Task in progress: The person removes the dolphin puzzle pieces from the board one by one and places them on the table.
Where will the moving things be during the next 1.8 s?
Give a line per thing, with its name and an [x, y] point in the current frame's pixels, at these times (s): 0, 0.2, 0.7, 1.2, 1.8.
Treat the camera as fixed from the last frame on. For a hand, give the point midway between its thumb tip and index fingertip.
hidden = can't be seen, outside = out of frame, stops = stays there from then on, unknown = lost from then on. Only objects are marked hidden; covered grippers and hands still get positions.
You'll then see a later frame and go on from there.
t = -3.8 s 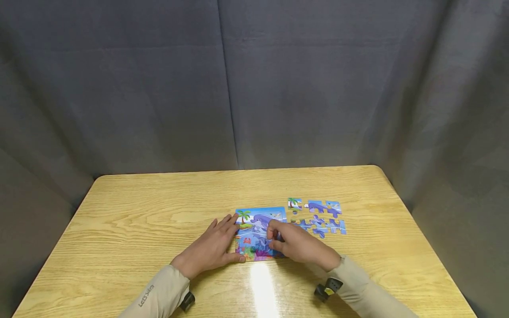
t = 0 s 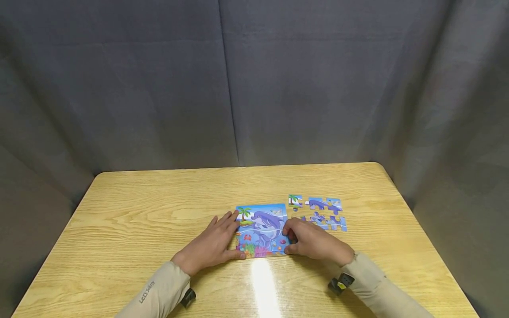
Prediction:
blue corner puzzle piece with red fish: [281, 245] [280, 243] [289, 238] [322, 229] [346, 237]
right hand: [284, 239] [284, 236] [297, 231] [330, 222] [348, 229]

